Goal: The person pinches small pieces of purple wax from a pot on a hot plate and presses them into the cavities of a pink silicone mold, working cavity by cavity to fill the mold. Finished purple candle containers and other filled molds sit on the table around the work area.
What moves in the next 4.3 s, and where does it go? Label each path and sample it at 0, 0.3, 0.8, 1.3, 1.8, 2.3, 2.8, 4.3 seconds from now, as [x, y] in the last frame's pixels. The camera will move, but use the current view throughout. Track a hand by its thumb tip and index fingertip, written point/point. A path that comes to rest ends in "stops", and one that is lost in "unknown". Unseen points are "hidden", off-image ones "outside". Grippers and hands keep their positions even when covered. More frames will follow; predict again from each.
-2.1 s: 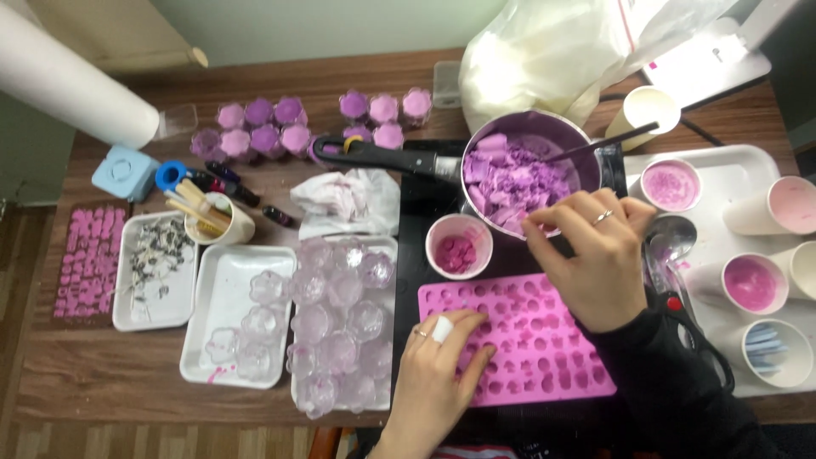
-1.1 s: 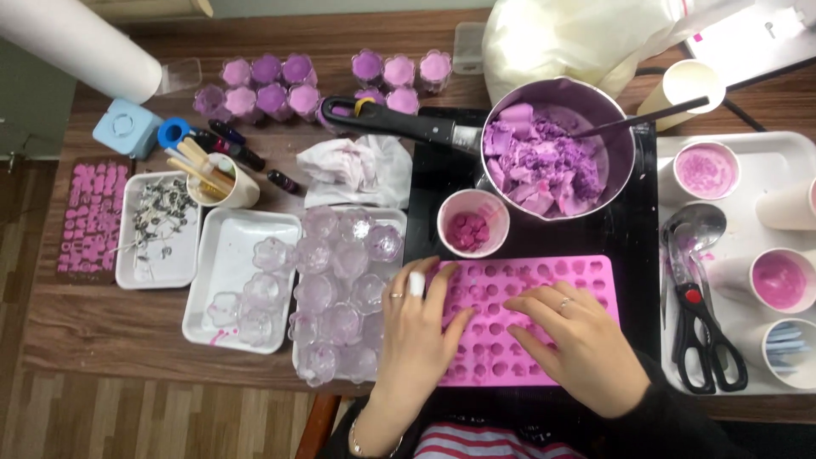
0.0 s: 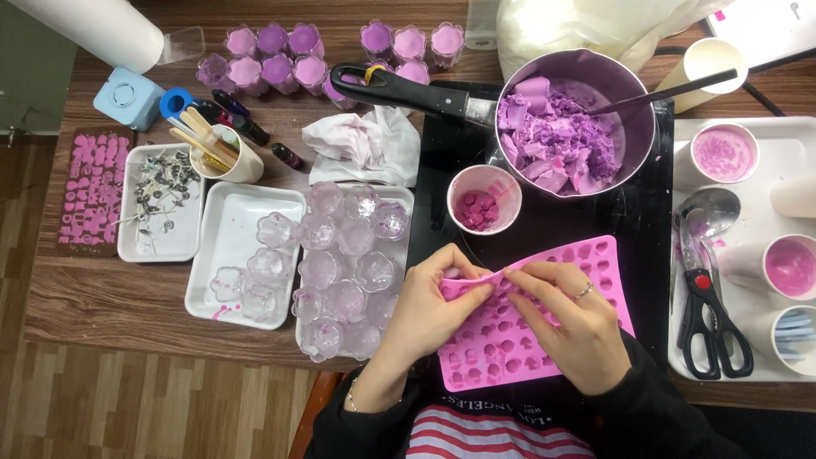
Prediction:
left hand: [491, 286]/[473, 285] [490, 284]/[467, 266] [492, 287]/[466, 264] [488, 278]/[465, 259] [503, 298]/[498, 263] [497, 257]/[491, 233] [474, 251]/[463, 231] [495, 304]/[471, 256]
right hand: [511, 301]/[511, 272] [510, 300]/[508, 271] [512, 302]/[506, 269] [512, 293]/[512, 274] [533, 290]/[521, 285] [530, 282]/[515, 262] [534, 299]/[525, 277] [508, 316]/[502, 284]

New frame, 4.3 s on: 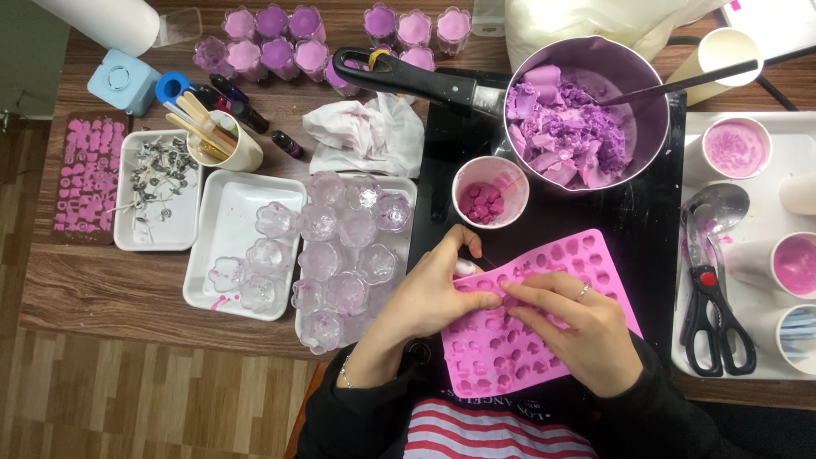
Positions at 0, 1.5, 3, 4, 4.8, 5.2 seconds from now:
left hand: [501, 303]/[477, 254] [478, 305]/[459, 246] [485, 307]/[452, 237] [484, 302]/[447, 228] [479, 308]/[453, 240] [475, 307]/[438, 239]
right hand: [514, 315]/[508, 283] [522, 266]/[521, 249] [504, 317]/[502, 292] [589, 187]/[597, 181] [601, 180]/[605, 166] [521, 315]/[517, 293]

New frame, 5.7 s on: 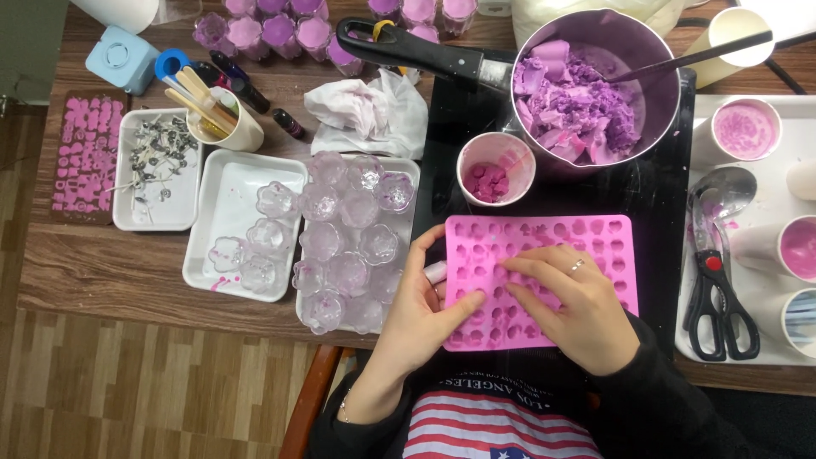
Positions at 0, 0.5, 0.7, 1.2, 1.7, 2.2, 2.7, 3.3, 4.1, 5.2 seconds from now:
pink silicone mold: [541, 282] [537, 276] [539, 270] [540, 269] [538, 268] [535, 271] [533, 270] [539, 265] stops
left hand: [481, 295]/[447, 225] [476, 302]/[450, 237] [477, 311]/[454, 246] [470, 319]/[443, 237] [470, 324]/[427, 236] [471, 321]/[408, 230] [470, 321]/[408, 227] [465, 318]/[416, 234] [463, 295]/[442, 242] [451, 294]/[415, 241]
right hand: [512, 291]/[507, 263] [501, 301]/[498, 274] [503, 301]/[498, 277] [500, 305]/[495, 284] [494, 316]/[483, 300] [501, 322]/[479, 300] [500, 324]/[477, 302] [491, 319]/[486, 307] [524, 198]/[523, 175] [479, 322]/[464, 303]

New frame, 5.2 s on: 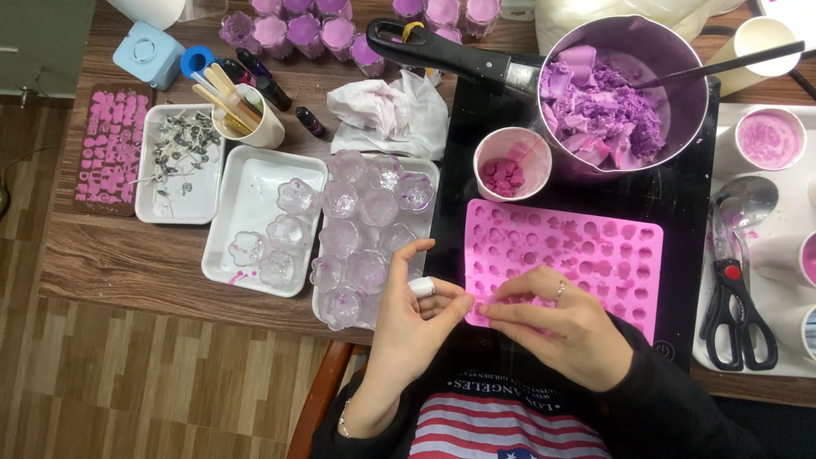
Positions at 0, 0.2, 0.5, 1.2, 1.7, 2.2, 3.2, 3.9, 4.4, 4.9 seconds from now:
pink silicone mold: [562, 272] [563, 272] [564, 270] [565, 271] [565, 271] [564, 269] [543, 273] [552, 280] [547, 284] [542, 285]
left hand: [469, 299]/[433, 244] [468, 299]/[433, 245] [470, 299]/[434, 246] [470, 295]/[436, 262] [466, 293]/[437, 272] [465, 293]/[437, 272] [461, 303]/[437, 246] [492, 301]/[459, 262] [487, 295]/[454, 256] [484, 294]/[449, 249]
right hand: [497, 328]/[483, 309] [508, 319]/[501, 303] [496, 327]/[487, 300] [493, 324]/[485, 298] [491, 323]/[477, 295] [489, 322]/[488, 306] [541, 185]/[540, 160] [520, 298]/[511, 274] [519, 299]/[512, 279] [519, 309]/[503, 281]

